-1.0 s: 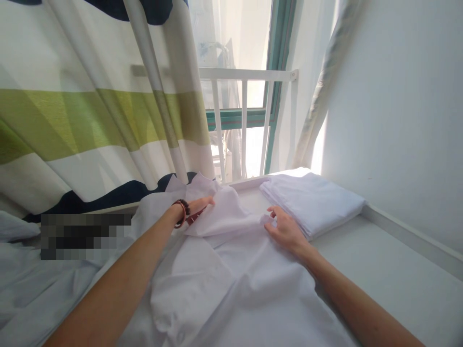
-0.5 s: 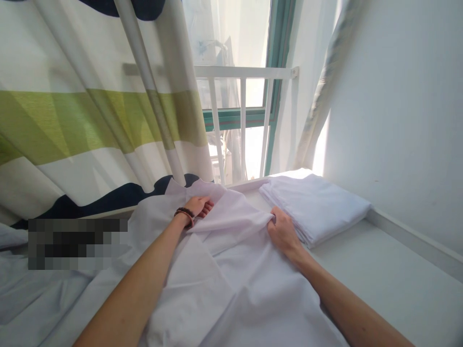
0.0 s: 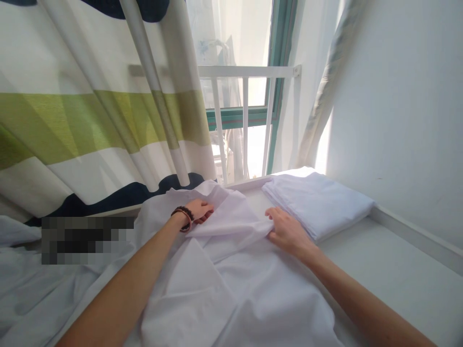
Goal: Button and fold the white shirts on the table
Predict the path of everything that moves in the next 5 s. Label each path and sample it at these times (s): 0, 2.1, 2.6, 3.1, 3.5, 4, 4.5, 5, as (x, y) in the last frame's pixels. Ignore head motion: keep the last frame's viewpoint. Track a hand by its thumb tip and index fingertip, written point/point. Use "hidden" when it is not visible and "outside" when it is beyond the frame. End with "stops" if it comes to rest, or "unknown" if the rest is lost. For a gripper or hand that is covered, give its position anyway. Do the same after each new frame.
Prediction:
white long-sleeved shirt: (223, 272) (223, 264) (224, 265) (222, 265) (222, 264) (223, 263) (222, 276) (216, 285)
right hand: (273, 230)/(266, 221) (276, 212)/(278, 214) (275, 216)/(273, 217) (282, 218)/(277, 222) (265, 221)/(260, 212) (268, 232)/(265, 218) (279, 225)/(271, 223) (223, 232)/(232, 242)

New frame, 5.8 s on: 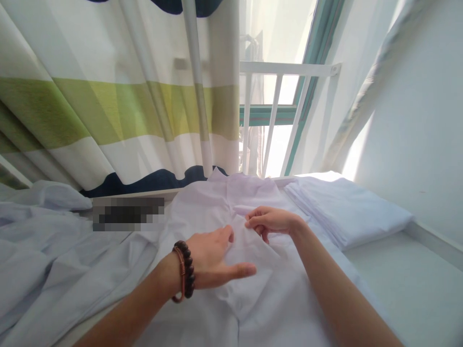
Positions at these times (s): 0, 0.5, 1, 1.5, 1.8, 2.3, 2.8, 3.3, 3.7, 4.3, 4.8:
white long-sleeved shirt: (242, 263) (239, 271) (237, 271) (235, 269) (237, 273) (237, 268) (237, 268) (236, 267) (236, 271) (241, 259) (244, 246)
left hand: (251, 267)/(232, 249) (216, 262)/(218, 271) (184, 208)/(188, 202) unknown
right hand: (243, 229)/(253, 228) (253, 225)/(253, 231) (272, 243)/(268, 233) (261, 228)/(269, 231) (261, 227)/(268, 232) (283, 213)/(281, 211) (278, 205)/(281, 200) (262, 213)/(268, 201) (263, 219)/(263, 209) (305, 221)/(297, 216) (313, 213)/(304, 204)

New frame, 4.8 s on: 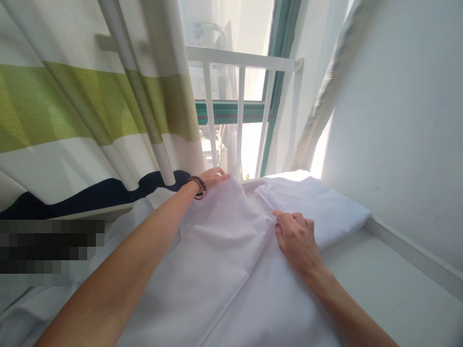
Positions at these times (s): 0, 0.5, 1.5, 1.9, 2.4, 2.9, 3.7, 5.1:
white long-sleeved shirt: (203, 275) (205, 272) (204, 273) (205, 277) (206, 282) (200, 321) outside outside
left hand: (227, 177)/(224, 178) (226, 179)/(225, 176) (236, 180)/(234, 177) (240, 179)/(236, 179) (236, 205)/(234, 190) (191, 258)/(182, 255) (100, 337)/(113, 308) outside
right hand: (280, 225)/(270, 215) (281, 219)/(275, 215) (276, 229)/(268, 226) (278, 232)/(269, 232) (278, 234)/(270, 230) (278, 241)/(266, 232) outside (230, 230)/(219, 223)

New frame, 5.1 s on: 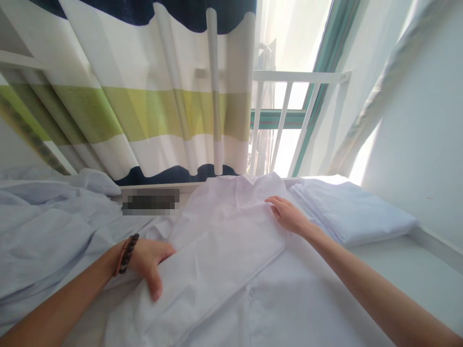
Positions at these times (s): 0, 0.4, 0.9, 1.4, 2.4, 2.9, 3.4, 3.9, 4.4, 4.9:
white long-sleeved shirt: (247, 267) (247, 263) (247, 263) (249, 264) (254, 266) (252, 265) (251, 265) (246, 255) (239, 250) (241, 248)
left hand: (157, 304)/(179, 287) (122, 338)/(167, 306) (130, 316)/(170, 289) (160, 283)/(173, 257) (208, 274)/(220, 247) (186, 335)/(204, 280) (152, 315)/(160, 320) (219, 244)/(215, 237) (205, 251)/(213, 229) (206, 244)/(207, 235)
right hand: (272, 206)/(262, 202) (259, 202)/(257, 201) (255, 206)/(257, 193) (266, 221)/(268, 208) (271, 215)/(272, 203) (254, 232)/(255, 215) (255, 232)/(255, 217) (232, 219)/(231, 223) (220, 233)/(221, 245) (225, 233)/(226, 239)

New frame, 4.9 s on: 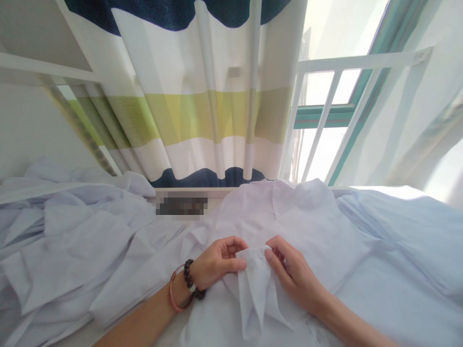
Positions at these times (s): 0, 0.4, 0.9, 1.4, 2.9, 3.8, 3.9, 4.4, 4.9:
left hand: (250, 266)/(247, 251) (255, 259)/(248, 256) (254, 259)/(246, 255) (255, 261)/(249, 253) (259, 272)/(252, 272) (258, 277)/(258, 270) (258, 275)/(257, 269) (258, 273)/(255, 269) (255, 278)/(252, 275)
right hand: (269, 252)/(269, 259) (261, 276)/(263, 272) (263, 268)/(259, 269) (262, 274)/(263, 280) (261, 273)/(258, 274) (262, 272)/(263, 271) (262, 272)/(264, 268) (262, 274)/(263, 271) (264, 280)/(261, 274)

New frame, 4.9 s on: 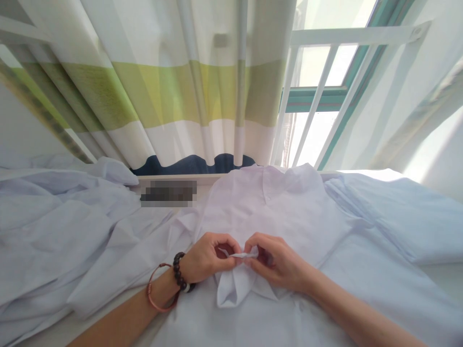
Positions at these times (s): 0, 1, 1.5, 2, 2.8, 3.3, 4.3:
white long-sleeved shirt: (280, 262) (281, 263) (281, 265) (280, 264) (280, 264) (280, 264) (287, 277)
left hand: (241, 262)/(238, 259) (234, 262)/(240, 259) (231, 258)/(238, 255) (229, 261)/(239, 258) (231, 256)/(236, 251) (235, 262)/(243, 263) outside
right hand: (250, 263)/(248, 258) (253, 259)/(248, 261) (254, 255)/(248, 257) (253, 257)/(248, 259) (252, 263)/(247, 265) (254, 259)/(247, 253) (272, 259)/(269, 264)

